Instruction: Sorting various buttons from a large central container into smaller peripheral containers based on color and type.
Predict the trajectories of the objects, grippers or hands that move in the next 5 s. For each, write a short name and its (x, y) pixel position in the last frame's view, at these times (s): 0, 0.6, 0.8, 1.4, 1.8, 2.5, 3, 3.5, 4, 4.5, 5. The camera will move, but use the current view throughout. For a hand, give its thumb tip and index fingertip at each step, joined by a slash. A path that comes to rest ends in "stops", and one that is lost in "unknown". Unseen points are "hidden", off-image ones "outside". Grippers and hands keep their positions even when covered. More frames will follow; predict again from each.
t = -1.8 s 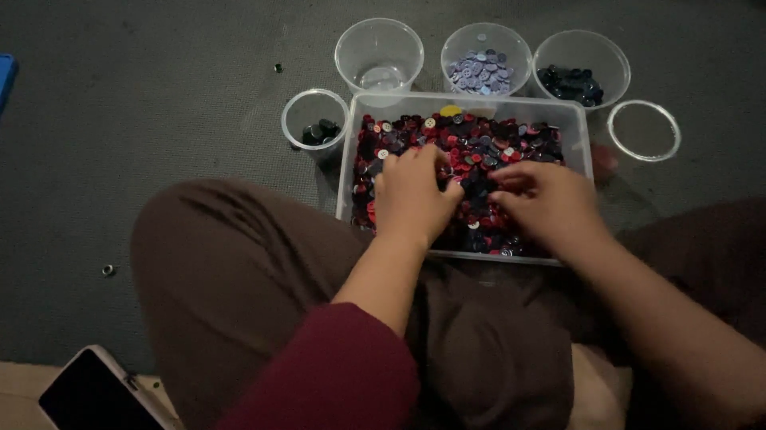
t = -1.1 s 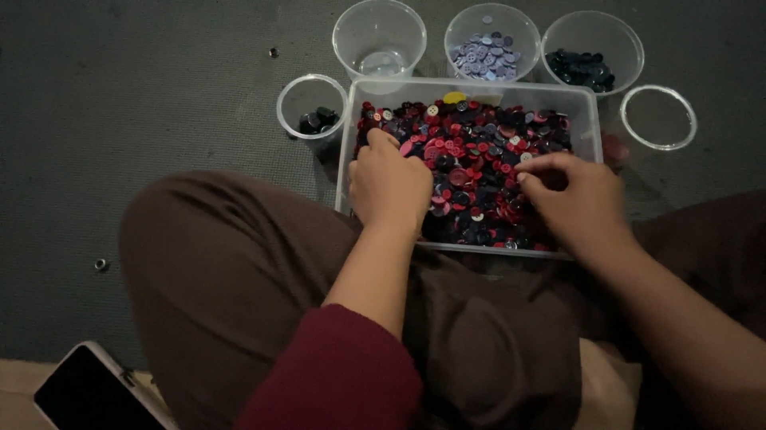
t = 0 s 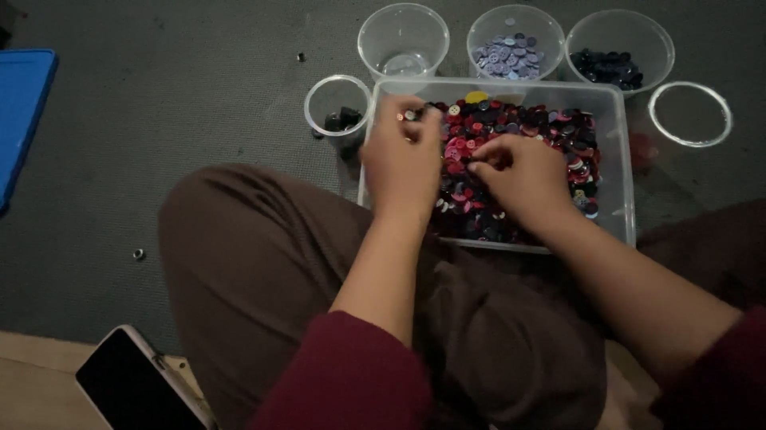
left hand: (434, 117)/(422, 110) (349, 100)/(321, 92) (404, 114)/(384, 80) (451, 148)/(441, 126) (453, 145)/(443, 127) (389, 105)/(396, 106) (439, 131)/(417, 114) (450, 154)/(438, 135) (494, 175)/(495, 165) (364, 104)/(324, 91) (451, 122)/(441, 121)
right hand: (478, 173)/(479, 160) (526, 179)/(534, 150) (500, 198)/(514, 152) (545, 130)/(544, 126) (546, 153)/(547, 143) (526, 187)/(525, 164) (467, 213)/(449, 191) (597, 151)/(599, 150) (503, 180)/(501, 168) (530, 176)/(533, 152) (531, 161)/(540, 154)

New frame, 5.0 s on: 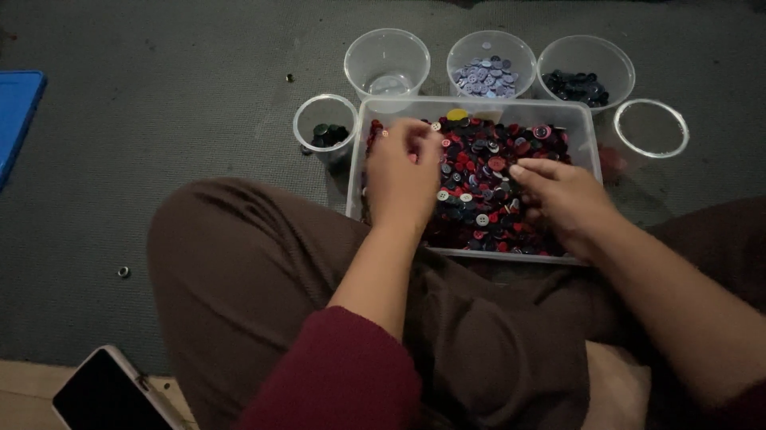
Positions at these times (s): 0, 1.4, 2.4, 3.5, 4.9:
dark red button: (497, 164) hidden (592, 112) hidden hidden
left hand: (436, 135)/(427, 135) (498, 164)/(493, 153) (588, 120)/(575, 133) (556, 168)/(555, 163) (522, 167)/(525, 146)
right hand: (512, 171)/(521, 166) (594, 173)/(595, 170) (565, 228)/(574, 223) (579, 214)/(581, 222) (563, 183)/(548, 170)

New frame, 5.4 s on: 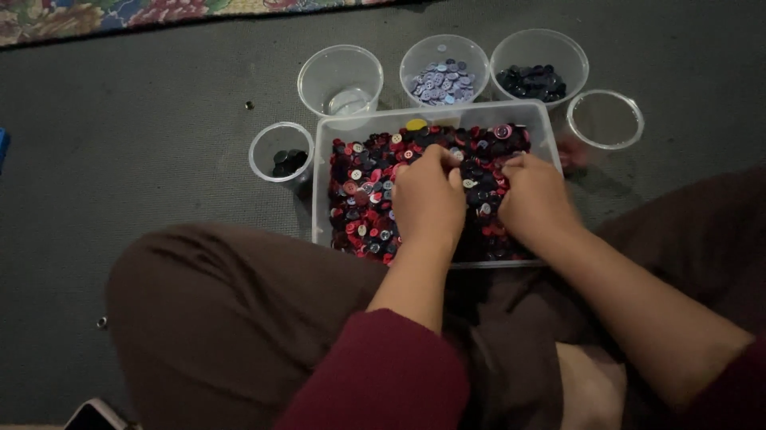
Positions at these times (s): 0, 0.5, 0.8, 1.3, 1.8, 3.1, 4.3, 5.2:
left hand: (454, 176)/(454, 170) (453, 183)/(449, 172) (472, 179)/(467, 174) (526, 146)/(512, 154) (472, 159)/(457, 154) (458, 139)/(452, 139) (547, 124)/(536, 108) (345, 205)/(349, 200)
right hand: (511, 186)/(501, 171) (521, 181)/(504, 170) (518, 179)/(517, 148) (619, 136)/(630, 107) (511, 228)/(509, 219) (509, 216)/(506, 208) (546, 210)/(531, 189) (433, 257)/(409, 258)

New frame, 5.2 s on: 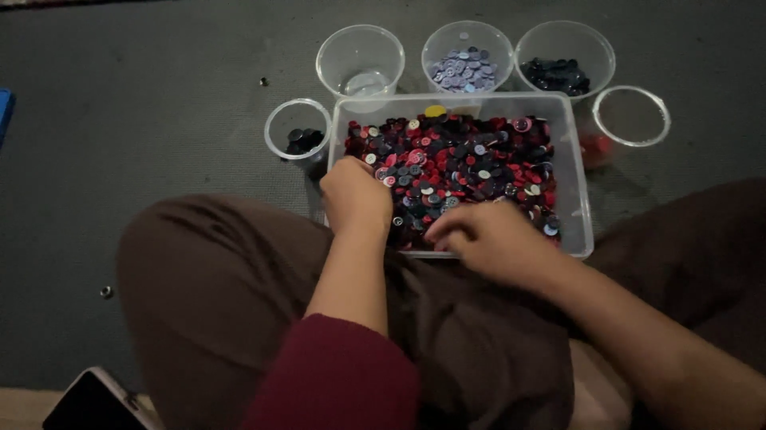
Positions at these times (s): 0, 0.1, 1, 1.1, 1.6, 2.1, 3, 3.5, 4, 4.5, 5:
pale pink button: hidden hidden (445, 188) (451, 189) (565, 138) hidden hidden hidden hidden hidden hidden
pink button: hidden hidden hidden hidden hidden hidden hidden hidden (446, 182) (446, 182) (461, 173)
left hand: (368, 185)/(372, 181) (367, 183)/(368, 177) (373, 170)/(374, 167) (384, 168)/(383, 165) (483, 166)/(481, 162) (655, 71)/(649, 69) (403, 170)/(402, 166) (425, 182)/(424, 175) (436, 169)/(421, 164) (423, 156)/(419, 156) (410, 159)/(407, 161)
right hand: (456, 241)/(431, 241) (449, 242)/(425, 244) (457, 207)/(461, 190) (450, 200)/(459, 190) (569, 139)/(563, 152) (657, 165)/(611, 155) (520, 142)/(516, 124) (506, 156)/(512, 151) (516, 179)/(520, 171) (596, 101)/(597, 92) (470, 182)/(469, 171)

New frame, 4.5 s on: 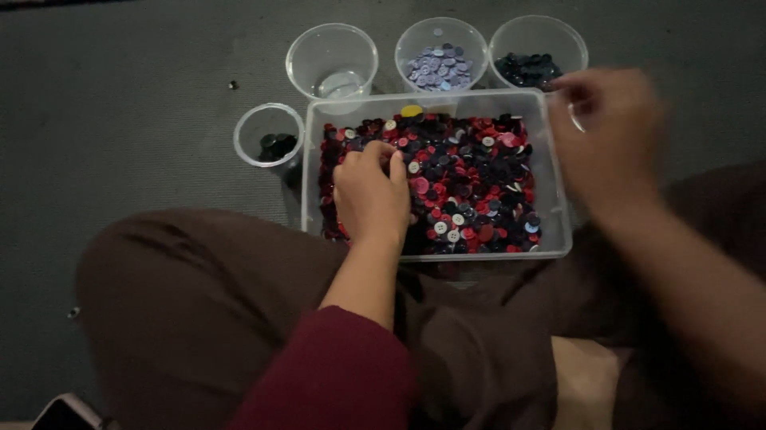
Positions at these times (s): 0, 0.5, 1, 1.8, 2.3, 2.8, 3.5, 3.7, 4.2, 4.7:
pink button: (419, 185) (435, 174) (619, 91) hidden hidden hidden hidden hidden hidden hidden
left hand: (395, 159)/(391, 159) (382, 162)/(379, 164) (487, 148)/(483, 151) (409, 194)/(411, 177) (391, 171)/(391, 174) (361, 181)/(350, 165) (427, 172)/(428, 167) (376, 157)/(377, 160) (356, 186)/(358, 186) (363, 193)/(352, 189)
right hand: (564, 97)/(564, 88) (444, 183)/(443, 172) (631, 103)/(631, 88) (443, 217)/(434, 202) (457, 199)/(454, 177) (559, 113)/(555, 105) (448, 187)/(445, 172) (509, 138)/(503, 135) (511, 128)/(499, 105) (377, 190)/(367, 177)

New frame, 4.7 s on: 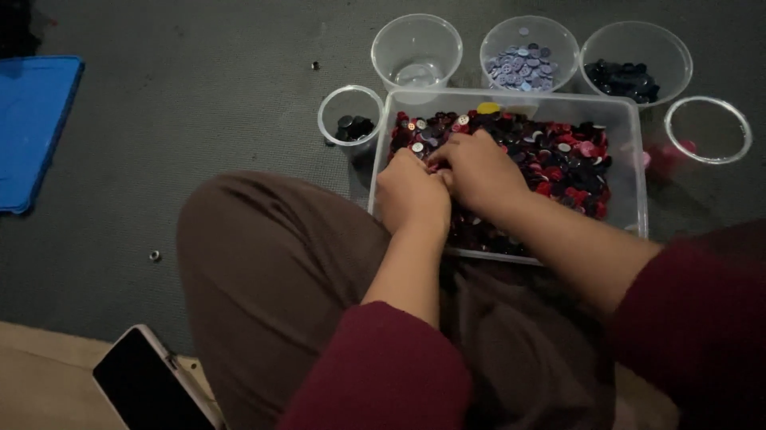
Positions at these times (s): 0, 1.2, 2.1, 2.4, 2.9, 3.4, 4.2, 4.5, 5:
handful of mixed buttons: hidden hidden hidden hidden (497, 221) (509, 157) hidden hidden hidden
left hand: (434, 180)/(423, 175) (509, 178)/(500, 180) (475, 147)/(467, 145) (430, 148)/(428, 146) (466, 214)/(399, 192) (495, 175)/(488, 155) (438, 175)/(444, 175) (432, 177)/(433, 176) (431, 200)/(436, 200)
right hand: (445, 179)/(435, 166) (639, 140)/(619, 137) (521, 153)/(556, 134) (460, 212)/(452, 176) (533, 239)/(563, 203) (521, 191)/(519, 170) (570, 185)/(570, 174) (578, 222)/(571, 212) (507, 254)/(504, 231)

